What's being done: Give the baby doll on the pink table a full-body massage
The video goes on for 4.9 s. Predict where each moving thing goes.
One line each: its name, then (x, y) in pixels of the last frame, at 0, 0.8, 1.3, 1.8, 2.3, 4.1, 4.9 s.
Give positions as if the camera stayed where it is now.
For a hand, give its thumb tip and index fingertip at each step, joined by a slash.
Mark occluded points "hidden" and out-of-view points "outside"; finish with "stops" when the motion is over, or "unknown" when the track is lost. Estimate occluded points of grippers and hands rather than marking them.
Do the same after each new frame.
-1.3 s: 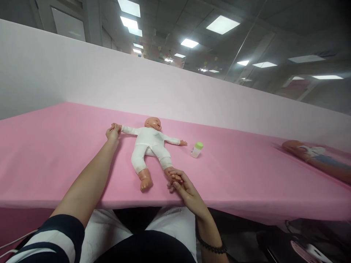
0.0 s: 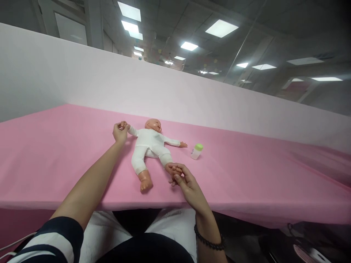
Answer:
left hand: (129, 126)/(123, 124) (142, 131)/(143, 127) (137, 130)/(136, 126) (120, 130)/(116, 129) (145, 138)/(148, 137) (135, 127)/(132, 124) (119, 132)/(116, 132)
right hand: (175, 172)/(170, 166) (158, 154)/(156, 148) (166, 168)/(162, 161) (171, 182)/(166, 177) (158, 150)/(154, 146) (175, 170)/(169, 163) (174, 186)/(170, 180)

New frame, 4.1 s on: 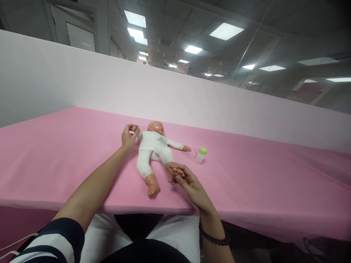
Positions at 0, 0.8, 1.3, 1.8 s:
left hand: (138, 130)/(135, 127) (122, 134)/(120, 134) (123, 136)/(118, 132) (127, 138)/(126, 136)
right hand: (177, 174)/(171, 167) (176, 192)/(172, 185) (174, 193)/(168, 183) (170, 200)/(169, 186)

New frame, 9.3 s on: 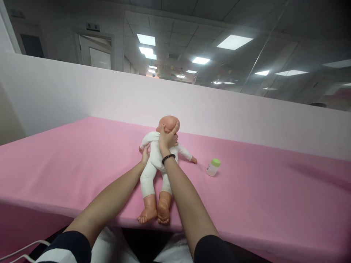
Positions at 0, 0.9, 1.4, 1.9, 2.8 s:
baby doll in white bodysuit: (161, 153) (155, 155) (154, 156) (154, 156) (157, 156)
left hand: (151, 141)/(160, 143) (154, 143)/(159, 145) (155, 146)/(149, 146) unknown
right hand: (164, 125)/(178, 124) (157, 133)/(168, 132) (159, 135)/(168, 135) (156, 134)/(165, 135) (162, 145)/(161, 143)

